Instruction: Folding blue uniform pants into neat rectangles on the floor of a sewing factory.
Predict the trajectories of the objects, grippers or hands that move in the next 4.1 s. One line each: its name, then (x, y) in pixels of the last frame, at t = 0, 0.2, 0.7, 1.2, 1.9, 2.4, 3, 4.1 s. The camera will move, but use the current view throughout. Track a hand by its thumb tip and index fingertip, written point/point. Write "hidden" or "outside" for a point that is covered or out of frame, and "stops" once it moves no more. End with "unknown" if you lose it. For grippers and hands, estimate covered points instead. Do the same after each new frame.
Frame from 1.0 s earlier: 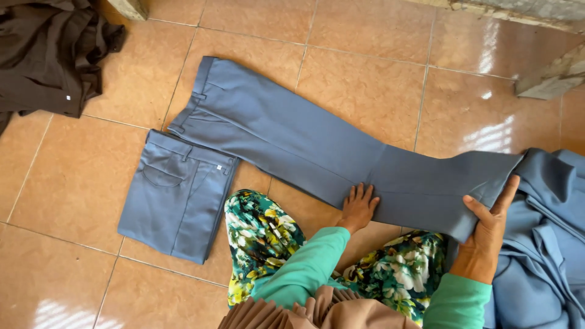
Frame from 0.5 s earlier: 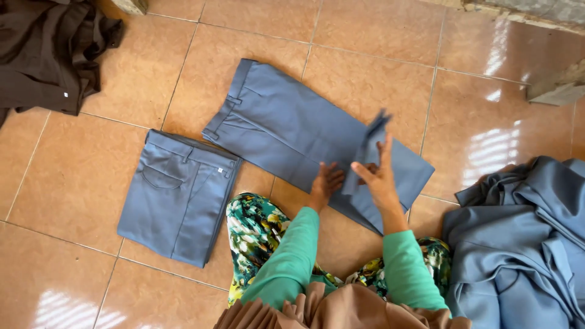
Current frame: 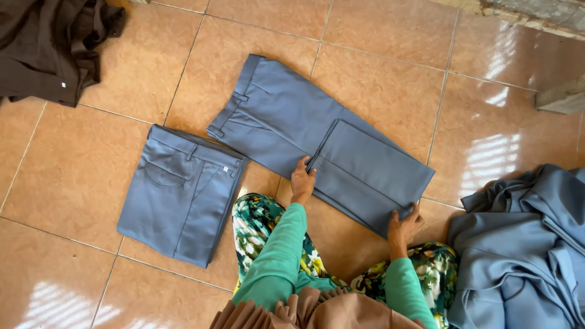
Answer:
blue uniform pants: (318, 142) (317, 142) (322, 148) (323, 147) (328, 149) (368, 177) (352, 176) (359, 177)
left hand: (313, 169)/(308, 157) (312, 171)/(310, 159) (319, 183)/(318, 165) (342, 177)/(339, 158) (333, 191)/(327, 177) (375, 209)/(376, 212) (302, 166)/(299, 167) (312, 191)/(302, 173)
right hand: (395, 211)/(415, 202) (397, 217)/(414, 201) (408, 209)/(425, 195) (393, 180)/(403, 169) (427, 207)/(435, 198) (403, 192)/(424, 172) (362, 216)/(369, 202) (368, 215)/(379, 200)

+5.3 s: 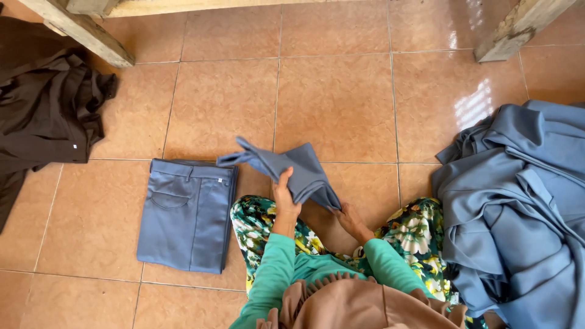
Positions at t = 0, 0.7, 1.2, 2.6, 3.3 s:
blue uniform pants: (292, 170) (332, 157) (316, 173) (198, 211) (180, 211)
left hand: (293, 166)/(287, 161) (326, 184)/(318, 187) (305, 192)/(291, 186) (209, 258)/(190, 268) (200, 202)/(181, 195)
right hand: (327, 204)/(331, 212) (343, 184)/(344, 192) (375, 167)/(374, 173) (241, 167)/(242, 157) (216, 192)/(207, 174)

